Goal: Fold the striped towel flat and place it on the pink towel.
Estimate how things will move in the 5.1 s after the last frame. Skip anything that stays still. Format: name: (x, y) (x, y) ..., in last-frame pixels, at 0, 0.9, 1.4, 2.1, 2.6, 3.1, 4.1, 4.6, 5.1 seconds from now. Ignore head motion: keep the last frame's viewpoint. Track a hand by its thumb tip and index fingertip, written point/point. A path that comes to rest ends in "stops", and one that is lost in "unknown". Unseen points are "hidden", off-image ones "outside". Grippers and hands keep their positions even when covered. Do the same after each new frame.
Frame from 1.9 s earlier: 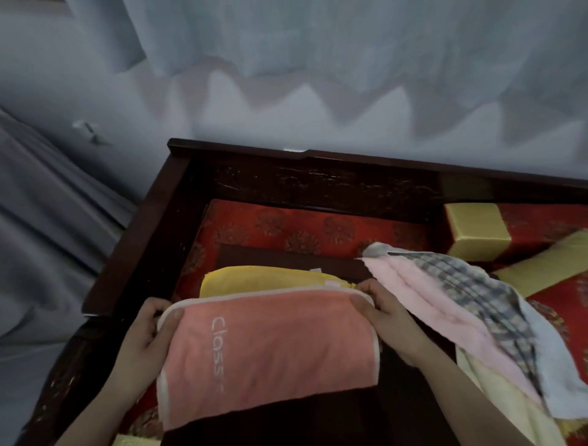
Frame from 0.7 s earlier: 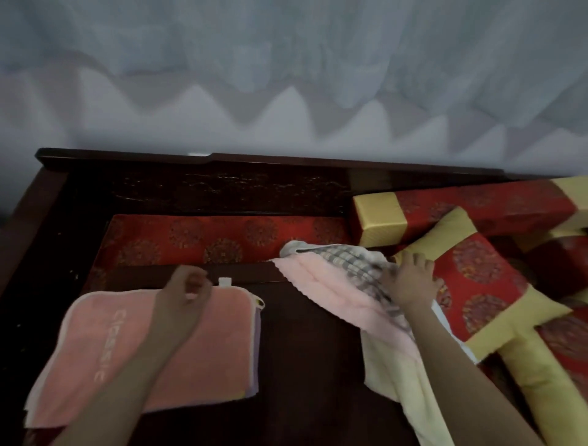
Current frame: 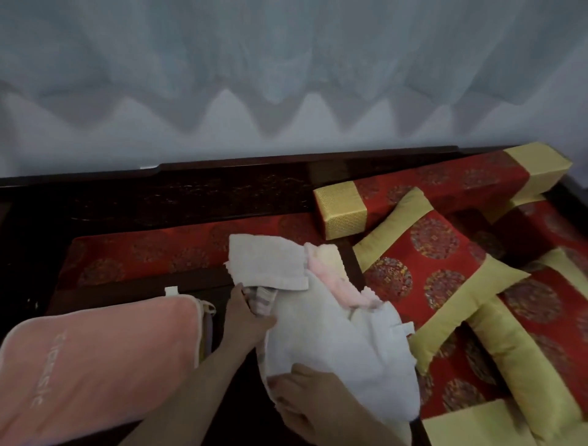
gray striped towel: (326, 336) (368, 270) (516, 380) outside (174, 443) (169, 395) (168, 361) (194, 357) (151, 352)
left hand: (279, 316)/(253, 287) (177, 229)/(180, 228) (116, 282)/(122, 277) (249, 379)/(243, 344) (116, 388)/(112, 392) (104, 393)/(100, 387) (72, 376)/(84, 369) (105, 371)/(90, 374) (42, 353)/(49, 344)
right hand: (281, 406)/(270, 393) (490, 218)/(481, 206) outside (237, 363)/(239, 343) (288, 359)/(284, 342) (234, 363)/(240, 336) (243, 267)/(236, 267) (251, 294)/(248, 280) (282, 248)/(280, 246)

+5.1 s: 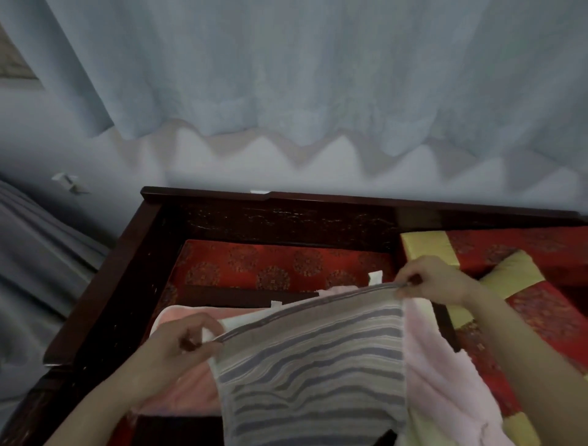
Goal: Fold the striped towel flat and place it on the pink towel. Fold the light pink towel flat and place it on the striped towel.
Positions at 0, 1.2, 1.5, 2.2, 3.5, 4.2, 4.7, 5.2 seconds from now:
gray striped towel: (312, 368) outside outside (413, 433) (216, 350) stops
light pink scalloped towel: (441, 377) (441, 377) (441, 377) (441, 377) (393, 332) (409, 368) (436, 362) (422, 366)
left hand: (226, 343)/(225, 336) (330, 393)/(333, 397) (338, 371)/(339, 380) (364, 402)/(351, 389) (265, 306)/(258, 301) (389, 366)/(383, 371) (382, 309)/(373, 312) (358, 329)/(352, 324)
right hand: (397, 295)/(395, 292) outside (512, 425)/(514, 442) (483, 427)/(486, 428) (410, 343)/(427, 327) (424, 387)/(444, 392) (430, 398)/(443, 374) (474, 437)/(468, 434)

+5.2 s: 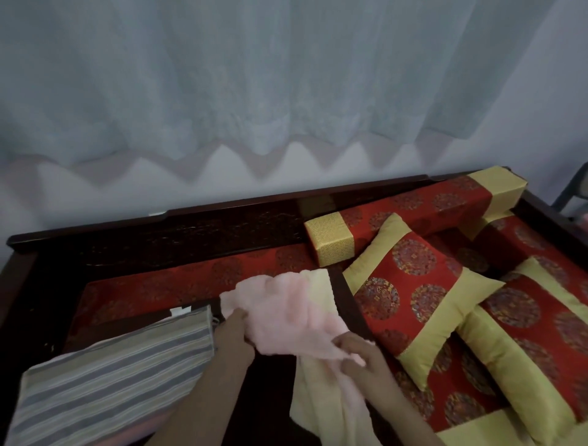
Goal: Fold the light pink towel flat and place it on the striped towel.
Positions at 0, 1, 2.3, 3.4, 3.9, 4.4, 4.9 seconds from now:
light pink scalloped towel: (289, 322) (299, 381) (246, 423) (238, 395) (233, 390) (233, 384) (218, 347)
left hand: (250, 312)/(249, 310) (231, 331)/(230, 335) (216, 366)/(226, 359) (153, 367)/(153, 381) (153, 377)/(160, 381) (162, 383)/(166, 391) (116, 356)/(123, 361)
right hand: (339, 364)/(338, 364) (367, 387)/(377, 385) (224, 389)/(215, 382) outside/(269, 434) (292, 420)/(294, 405) (235, 325)/(234, 316) (276, 266)/(276, 266)

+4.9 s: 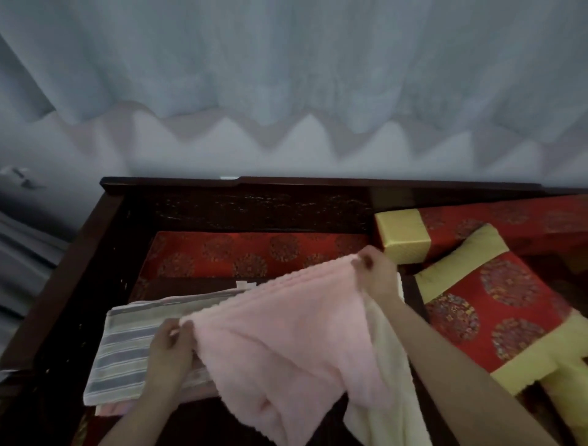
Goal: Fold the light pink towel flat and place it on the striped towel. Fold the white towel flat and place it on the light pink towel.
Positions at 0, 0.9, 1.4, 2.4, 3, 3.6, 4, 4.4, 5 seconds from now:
light pink scalloped towel: (289, 340) (444, 317) (384, 408) (381, 386) (200, 329) (181, 345) stops
cream white towel: (390, 386) (390, 386) (390, 386) (390, 386) (390, 386) (385, 372) (386, 387) (394, 393) (367, 404)
left hand: (191, 322)/(197, 329) (283, 267)/(294, 280) (295, 368)/(301, 367) (340, 359)/(327, 351) (127, 314)/(101, 310) (204, 313)/(199, 301) (357, 362)/(344, 355) (383, 390)/(372, 381) (366, 411)/(362, 390)
right hand: (355, 264)/(355, 265) outside (491, 397)/(494, 406) (442, 381)/(448, 379) (272, 306)/(290, 290) (385, 346)/(409, 342) (396, 366)/(411, 365) (404, 387)/(408, 383) (355, 368)/(364, 367)

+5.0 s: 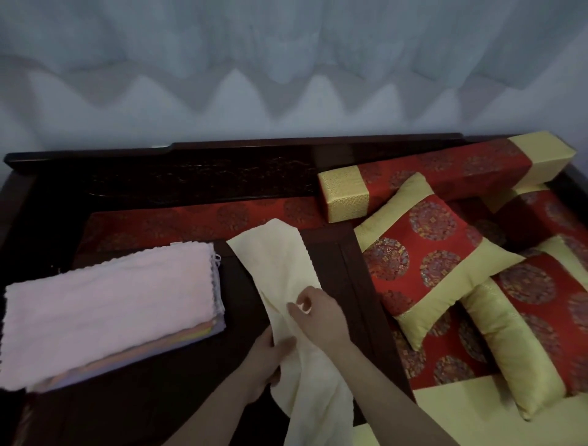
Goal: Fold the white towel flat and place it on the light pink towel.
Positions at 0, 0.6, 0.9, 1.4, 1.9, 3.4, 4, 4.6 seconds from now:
cream white towel: (299, 331) (295, 306) (302, 335) (290, 339) (268, 360) (199, 370) (207, 388) (225, 373)
left hand: (299, 338)/(298, 323) (254, 265)/(256, 254) (240, 316)/(243, 302) (189, 366)/(151, 370) (194, 360)/(177, 364) (137, 341)/(155, 323) (136, 437)/(142, 433) (156, 418)/(169, 409)
right hand: (288, 304)/(298, 303) (357, 346)/(371, 357) (349, 355)/(361, 359) (353, 320)/(348, 319) (292, 337)/(288, 337) (242, 352)/(261, 345) (248, 323)/(245, 321) (296, 331)/(308, 335)

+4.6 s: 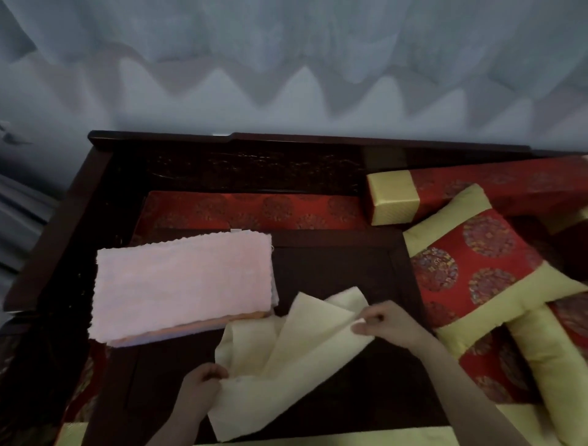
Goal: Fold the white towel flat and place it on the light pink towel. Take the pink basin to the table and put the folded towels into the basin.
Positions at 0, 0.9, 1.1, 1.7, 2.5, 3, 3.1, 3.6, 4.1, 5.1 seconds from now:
cream white towel: (285, 359) (301, 370) (305, 369) (340, 356) (418, 363) (379, 363) (377, 356) (368, 337) (204, 264) (144, 304)
left hand: (214, 388)/(227, 382) (235, 385)/(242, 380) (232, 389)/(241, 379) (215, 318)/(237, 311) (288, 341)/(306, 357) (297, 311)/(298, 312) (295, 308)/(293, 306) (323, 327)/(307, 316) (136, 247)/(119, 253) (291, 249)/(284, 223)
right hand: (352, 330)/(363, 336) (330, 330)/(331, 317) (334, 335)/(336, 319) (417, 279)/(425, 274) (490, 370)/(493, 374) (437, 332)/(440, 332) (431, 323)/(439, 321) (414, 321)/(421, 324) (290, 236)/(299, 237) (439, 297)/(456, 282)

